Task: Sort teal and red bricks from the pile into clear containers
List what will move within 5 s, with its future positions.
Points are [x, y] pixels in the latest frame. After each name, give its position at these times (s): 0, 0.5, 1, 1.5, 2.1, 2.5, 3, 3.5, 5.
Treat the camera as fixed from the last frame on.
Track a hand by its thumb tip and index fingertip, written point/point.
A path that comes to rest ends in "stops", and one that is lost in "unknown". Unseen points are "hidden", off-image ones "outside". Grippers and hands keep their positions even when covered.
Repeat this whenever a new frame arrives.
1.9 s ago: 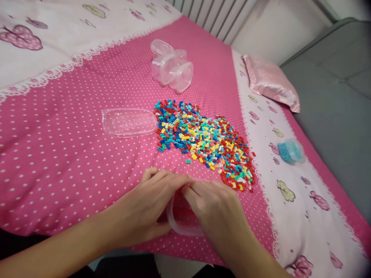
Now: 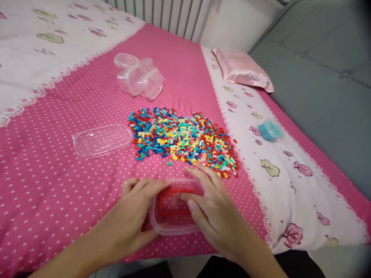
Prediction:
left hand: [155, 217]/[169, 188] [157, 217]/[171, 189] [157, 217]/[171, 189] [158, 219]/[171, 186] [161, 221]/[172, 188] [160, 223]/[172, 190] [159, 221]/[171, 188] [159, 220]/[172, 186] [162, 220]/[171, 189]
right hand: [190, 199]/[180, 200] [178, 200]/[169, 195] [176, 204]/[172, 205] [164, 185]/[164, 191] [168, 183]/[164, 190] [161, 183]/[158, 189] [161, 184]/[159, 190] [161, 183]/[158, 188] [174, 193]/[172, 204]

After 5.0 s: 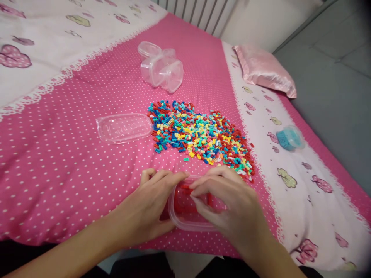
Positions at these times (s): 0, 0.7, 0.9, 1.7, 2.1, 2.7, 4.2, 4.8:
right hand: [195, 187]/[193, 198] [183, 181]/[180, 192] [186, 179]/[180, 194] [197, 179]/[189, 190] [183, 179]/[182, 185] [183, 176]/[182, 186] [190, 189]/[180, 198] [192, 183]/[181, 192]

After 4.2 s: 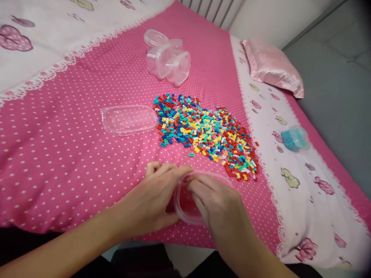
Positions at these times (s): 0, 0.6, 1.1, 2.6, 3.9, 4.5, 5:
right hand: [196, 184]/[185, 192] [198, 178]/[185, 187] [194, 178]/[185, 186] [192, 183]/[192, 193] [188, 180]/[187, 191] [193, 180]/[191, 188] [197, 183]/[194, 191]

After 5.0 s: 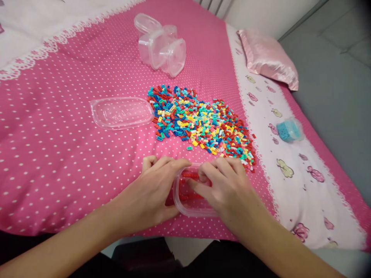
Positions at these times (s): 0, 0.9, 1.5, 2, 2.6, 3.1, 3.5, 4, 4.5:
right hand: [196, 177]/[193, 185] [193, 179]/[191, 185] [194, 176]/[194, 185] [193, 177]/[193, 185] [194, 178]/[192, 186] [190, 185]/[188, 190] [199, 175]/[202, 185] [192, 167]/[193, 178] [197, 166]/[197, 180]

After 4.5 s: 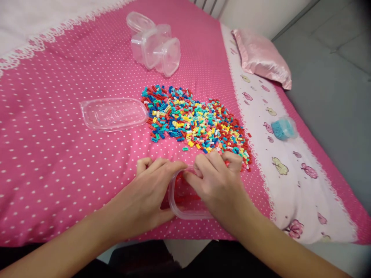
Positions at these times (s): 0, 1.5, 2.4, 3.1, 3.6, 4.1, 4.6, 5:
right hand: [193, 168]/[194, 182] [190, 168]/[193, 181] [197, 224]/[194, 197] [202, 219]/[209, 191] [218, 193]/[216, 197] [204, 214]/[210, 192] [195, 235]/[193, 181] [210, 227]/[197, 181]

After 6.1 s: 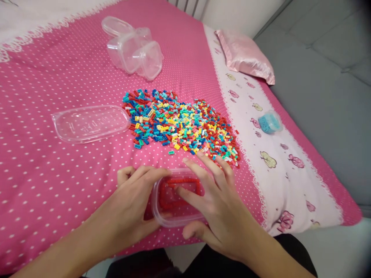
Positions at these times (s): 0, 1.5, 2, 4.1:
right hand: [177, 241]/[176, 192] [211, 203]/[207, 210] [209, 203]/[204, 208] [210, 163]/[209, 162]

